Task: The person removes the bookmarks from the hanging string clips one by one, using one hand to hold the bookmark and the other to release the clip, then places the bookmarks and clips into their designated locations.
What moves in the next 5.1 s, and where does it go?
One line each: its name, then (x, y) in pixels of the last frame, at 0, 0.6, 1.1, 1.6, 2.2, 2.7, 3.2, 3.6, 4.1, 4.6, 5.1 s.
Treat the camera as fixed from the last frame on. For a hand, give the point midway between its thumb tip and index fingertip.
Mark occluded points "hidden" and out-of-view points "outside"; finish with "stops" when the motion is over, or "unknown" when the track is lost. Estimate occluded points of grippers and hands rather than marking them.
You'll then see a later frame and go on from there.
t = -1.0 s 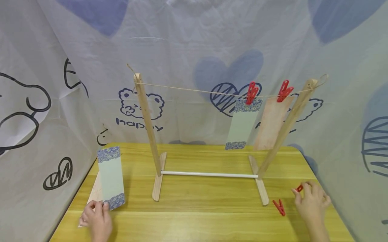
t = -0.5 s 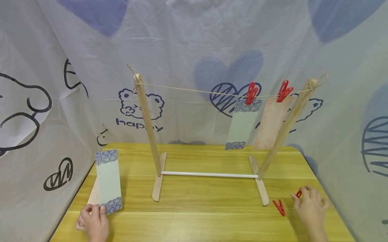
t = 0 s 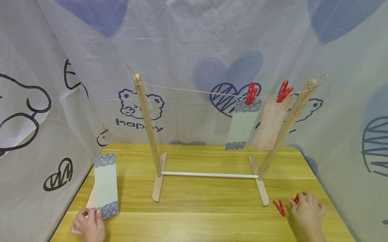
green bookmark with blue patterned ends: (106, 186) (103, 191) (103, 193) (106, 194) stops
red plastic clip: (296, 200) (295, 204) (294, 203) (292, 204) (292, 204) (291, 205) (291, 205) (290, 205) (290, 206) stops
left hand: (101, 205) (97, 211) (96, 212) (96, 212) (96, 211) (96, 210) (96, 211) (96, 212) (96, 212) (96, 211) (99, 204)
right hand: (287, 194) (285, 197) (283, 196) (282, 196) (282, 199) (282, 200) (282, 200) (283, 200) (283, 200) (284, 199) (287, 194)

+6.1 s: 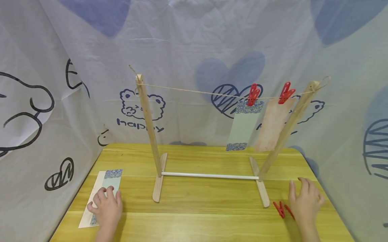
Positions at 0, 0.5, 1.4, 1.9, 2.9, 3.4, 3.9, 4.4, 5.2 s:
left hand: (119, 187) (130, 179) (154, 167) (164, 160) (185, 149) (195, 144) (205, 141) (211, 141) (221, 143)
right hand: (289, 178) (289, 170) (290, 155) (294, 144) (293, 124) (286, 114) (277, 105) (269, 99) (255, 92)

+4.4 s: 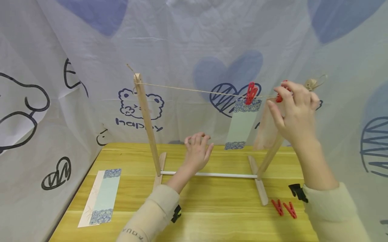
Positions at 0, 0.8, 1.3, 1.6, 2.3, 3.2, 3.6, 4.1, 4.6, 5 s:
left hand: (209, 140) (220, 142) (224, 142) (226, 142) (225, 142) stops
right hand: (266, 98) (253, 90) (250, 88) (248, 88) (247, 88) (247, 89) (247, 89) (246, 90) (247, 90) (249, 88)

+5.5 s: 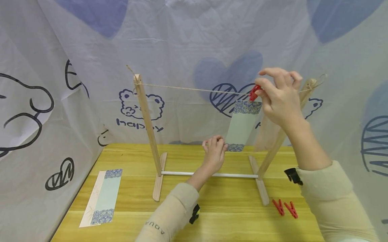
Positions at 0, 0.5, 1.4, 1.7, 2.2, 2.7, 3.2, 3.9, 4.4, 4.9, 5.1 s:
green bookmark with blue patterned ends: (242, 127) (241, 127) (235, 129) (230, 129) (221, 129) (215, 130) (208, 132) (203, 134) (199, 136) (193, 139) (189, 139)
red plastic clip: (255, 93) (259, 91) (270, 91) (274, 93) (277, 97) (279, 100) (282, 103) (287, 109) (296, 114) (302, 123) (303, 127)
left hand: (224, 145) (223, 145) (217, 145) (213, 145) (206, 146) (200, 146) (194, 148) (189, 149) (185, 151) (180, 154) (177, 155)
right hand: (251, 87) (256, 86) (267, 88) (270, 91) (274, 95) (277, 98) (280, 102) (284, 107) (291, 114) (298, 122) (299, 126)

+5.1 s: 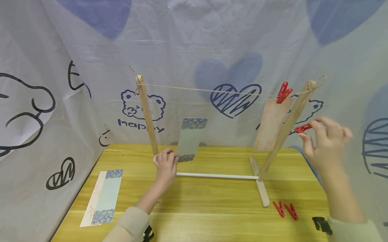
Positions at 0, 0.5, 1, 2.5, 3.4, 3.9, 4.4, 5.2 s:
green bookmark with blue patterned ends: (190, 140) (179, 141) (169, 144) (149, 155) (136, 162) (131, 167) (127, 171) (123, 175)
red plastic clip: (304, 128) (306, 136) (309, 139) (303, 157) (304, 169) (306, 176) (306, 183) (306, 194)
left hand: (178, 156) (170, 157) (162, 161) (145, 174) (133, 181) (129, 185) (125, 189) (121, 194)
right hand: (299, 127) (302, 134) (303, 138) (297, 155) (297, 166) (298, 172) (297, 176) (296, 187)

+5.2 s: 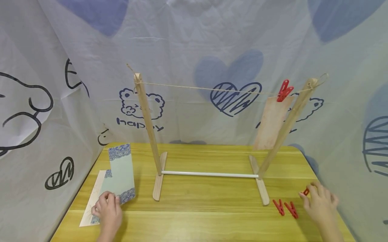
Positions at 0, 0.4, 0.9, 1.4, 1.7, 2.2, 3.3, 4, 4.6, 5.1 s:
green bookmark with blue patterned ends: (122, 175) (121, 176) (120, 180) (120, 184) (120, 186) (118, 189) (118, 191) stops
red plastic clip: (306, 192) (305, 195) (307, 200) (307, 204) (307, 205) (307, 206) (305, 204) (304, 204) stops
left hand: (120, 193) (117, 195) (115, 198) (113, 200) (113, 202) (110, 204) (109, 205) stops
right hand: (296, 186) (296, 189) (297, 194) (297, 198) (297, 200) (296, 201) (294, 198) stops

